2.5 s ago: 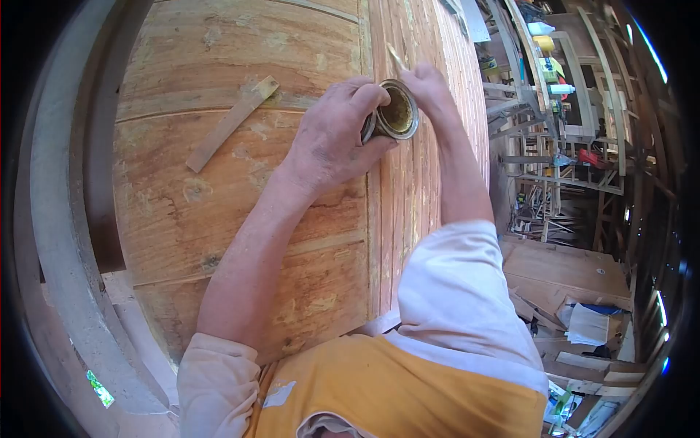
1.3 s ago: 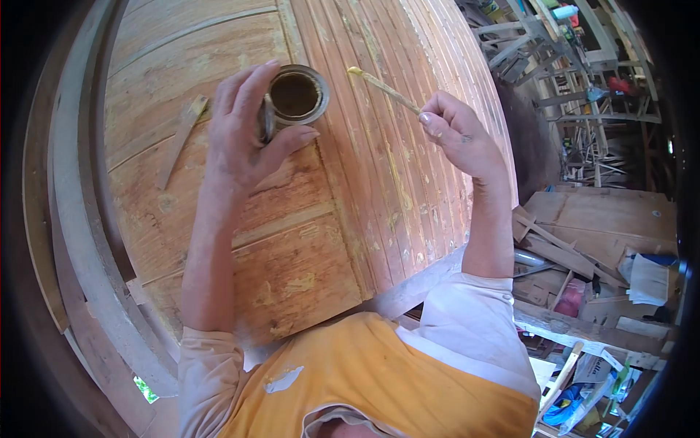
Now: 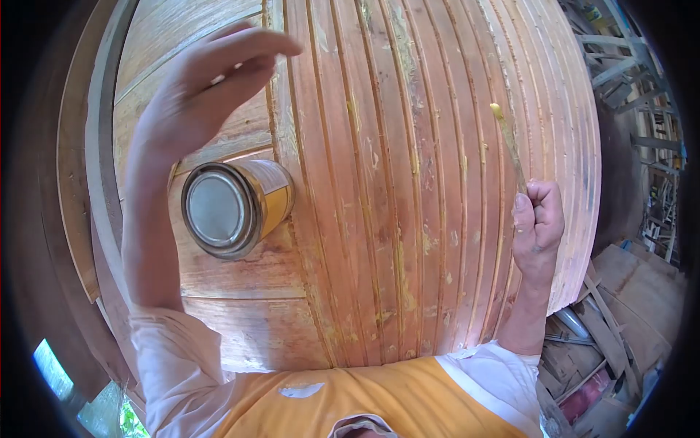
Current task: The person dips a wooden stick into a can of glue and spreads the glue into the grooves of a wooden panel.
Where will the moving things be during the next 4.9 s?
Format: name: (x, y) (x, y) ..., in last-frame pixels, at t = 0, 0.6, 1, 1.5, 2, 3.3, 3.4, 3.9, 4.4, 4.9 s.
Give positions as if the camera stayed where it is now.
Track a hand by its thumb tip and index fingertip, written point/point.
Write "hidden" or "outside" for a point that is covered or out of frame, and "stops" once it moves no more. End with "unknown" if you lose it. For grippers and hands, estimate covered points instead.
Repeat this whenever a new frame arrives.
thin wooden glue stick: (511, 148) (506, 151) (521, 157) (554, 158) (502, 112) (498, 122) (494, 102) (482, 88) (452, 94) (460, 93)
left hand: (272, 77)/(293, 55) (318, 57)/(346, 56) (220, 91)/(230, 78) (219, 116)/(238, 114) stops
right hand: (519, 196)/(524, 199) (515, 197)/(519, 200) (527, 201)/(525, 205) (553, 198)/(549, 205) (514, 150)/(520, 157) (504, 157)/(511, 168) (505, 138)/(513, 149) (502, 130)/(511, 137) (465, 127)/(472, 136) (475, 124)/(469, 147)

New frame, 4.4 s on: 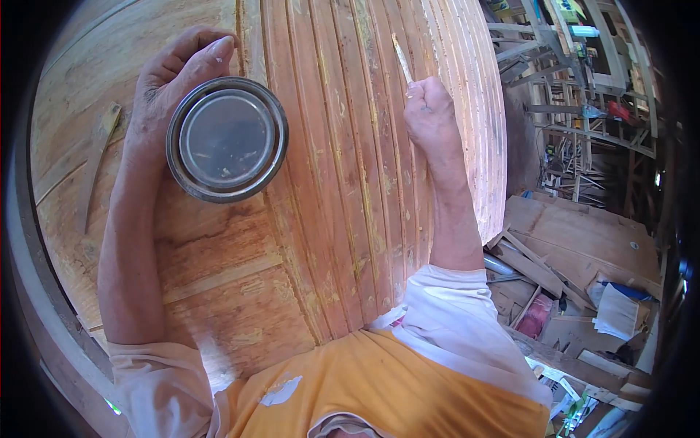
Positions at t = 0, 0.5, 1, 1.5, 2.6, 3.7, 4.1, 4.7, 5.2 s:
thin wooden glue stick: (402, 59) (404, 60) (405, 71) (404, 52) (405, 64) (412, 100) (411, 90) (406, 63) (402, 45)
left hand: (224, 42)/(236, 43) (225, 40)/(238, 44) (229, 38)/(236, 45) (235, 33)/(242, 46) (238, 32)/(241, 47) (233, 30)/(238, 46) (237, 30)/(241, 49) (236, 34)/(246, 46) (235, 36)/(245, 50)
right hand: (414, 84)/(416, 92) (416, 84)/(409, 103) (415, 87)/(409, 104) (416, 73)/(417, 95) (421, 94)/(433, 99) (428, 125)/(434, 143) (421, 113)/(425, 132) (423, 89)/(438, 96) (415, 69)/(428, 75)

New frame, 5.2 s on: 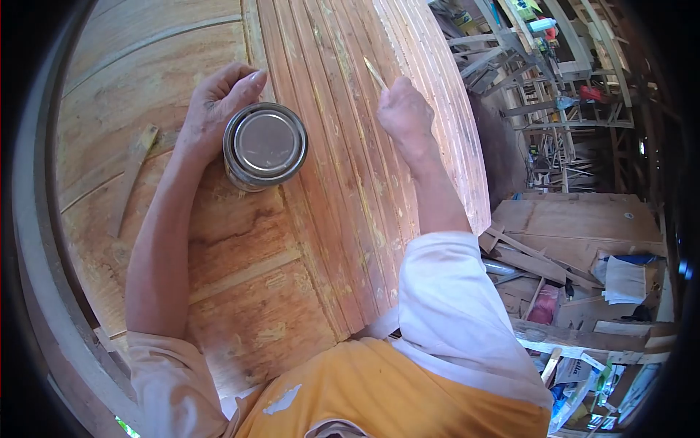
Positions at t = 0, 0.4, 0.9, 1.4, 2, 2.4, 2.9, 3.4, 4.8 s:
thin wooden glue stick: (375, 74) (372, 61) (371, 35) (368, 27) (376, 45) (377, 43) (364, 21) (365, 10) hidden
left hand: (260, 75)/(265, 86) (260, 73)/(264, 86) (260, 72)/(264, 85) (260, 74)/(264, 86) (261, 74)/(264, 86) (261, 74)/(265, 87) (260, 72)/(264, 86) (262, 75)/(263, 85) (299, 161)/(287, 132)
right hand: (388, 92)/(399, 95) (383, 78)/(395, 80) (382, 46)/(387, 57) (379, 42)/(384, 47) (389, 61)/(399, 63) (390, 57)/(399, 59) (371, 36)/(383, 36) (378, 22)/(390, 24) (328, 13)/(340, 10)

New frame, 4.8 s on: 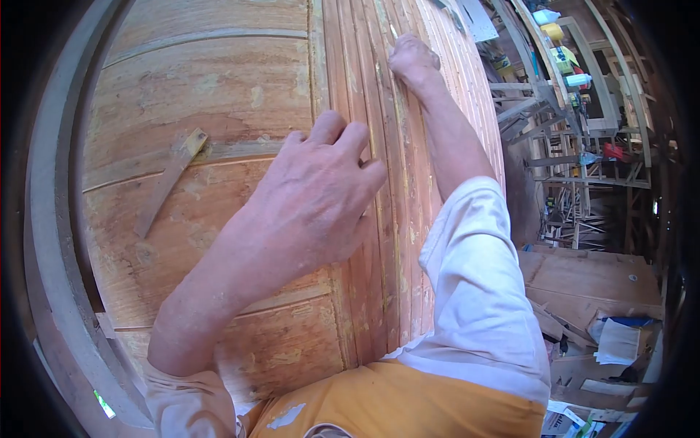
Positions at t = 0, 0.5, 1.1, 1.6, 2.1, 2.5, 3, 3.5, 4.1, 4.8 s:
thin wooden glue stick: hidden (450, 174) (394, 362) (458, 338) (483, 326) (494, 291) (496, 282) (490, 277) (492, 278) (494, 257)
glue can with yellow label: (311, 197) (311, 197) (311, 197) (311, 197) (256, 250) (243, 259) (238, 262) (239, 264) (240, 267) (237, 270)
round metal can lid: hidden (342, 255) (266, 351) (283, 352) (308, 326) (310, 302) (301, 298) (301, 299) (298, 300) (292, 300)
left hand: (361, 214)/(356, 185) (349, 275)/(350, 241) (282, 360)/(266, 328) (329, 355)/(326, 329) (374, 334)/(356, 296) (356, 303)/(339, 285) (348, 293)/(333, 275) (348, 294)/(334, 272) (344, 293)/(330, 271) (335, 290)/(323, 269)
right hand: (392, 50)/(403, 49) (468, 206)/(469, 206) (423, 364)/(436, 357) (357, 352)/(359, 341) (486, 334)/(479, 343) (496, 304)/(490, 315) (496, 297)/(492, 306) (493, 293)/(486, 303) (499, 289)/(492, 297) (496, 272)/(496, 276)

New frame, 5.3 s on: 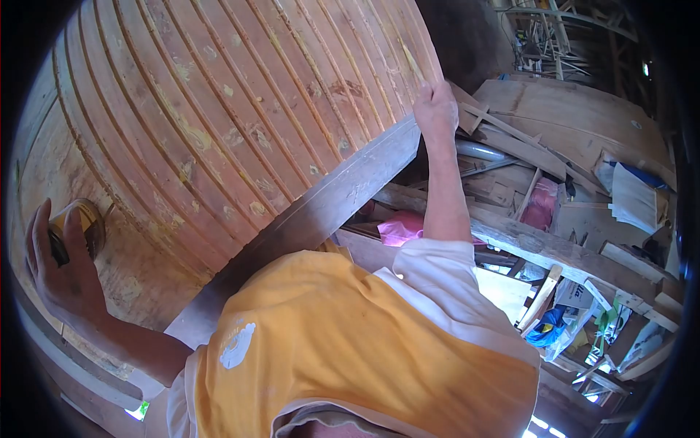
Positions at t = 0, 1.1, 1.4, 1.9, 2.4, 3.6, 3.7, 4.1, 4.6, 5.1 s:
thin wooden glue stick: (413, 64) (394, 48) (390, 36) (396, 46) (385, 16) (342, 6) (340, 8) outside (335, 16) (329, 16)
right hand: (422, 81)/(430, 88) (407, 66)/(414, 75) (403, 55)/(408, 64) (407, 61)/(409, 77) (399, 32)/(403, 45) (361, 22)/(371, 31) (359, 24)/(370, 32) (370, 10)/(389, 15) (353, 34)/(364, 36) (341, 29)/(358, 42)

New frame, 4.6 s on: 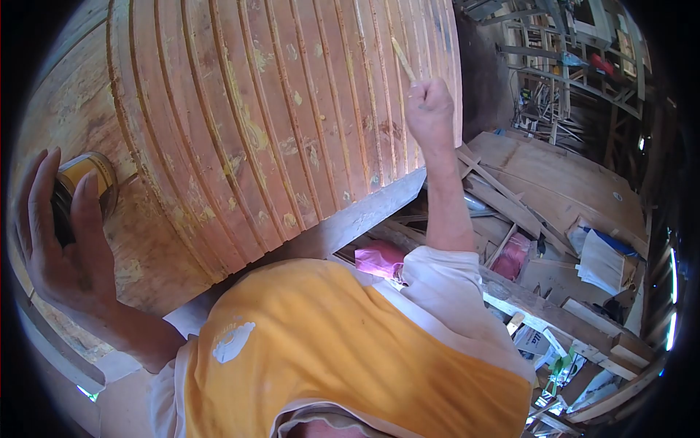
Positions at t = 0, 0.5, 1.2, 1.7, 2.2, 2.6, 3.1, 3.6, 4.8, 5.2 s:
thin wooden glue stick: (404, 60) (401, 61) (402, 54) (402, 34) (391, 28) (381, 19) (401, 83) (197, 224) (418, 16) (415, 4)
glue can with yellow label: (84, 192) (81, 195) (80, 194) (81, 192) (75, 201) (72, 206) (73, 224) (162, 247) (85, 192) hidden
round metal can lid: (62, 214) (65, 212) (66, 213) (63, 214) (60, 218) (57, 222) (63, 282) (196, 288) (71, 248) hidden
left hand: (74, 180)/(54, 154) (78, 181)/(55, 156) (78, 179)/(54, 157) (69, 181)/(47, 158) (69, 185)/(42, 166) (70, 189)/(37, 171) (86, 255)/(31, 218) (176, 264)/(175, 227) (126, 219)/(53, 158) unknown
right hand: (414, 83)/(421, 88) (409, 77)/(416, 92) (413, 72)/(407, 90) (420, 55)/(424, 73) (401, 51)/(402, 65) (395, 42)/(399, 59) (416, 111)/(418, 117) (227, 231)/(231, 222) (426, 31)/(421, 40) (425, 24)/(418, 39)

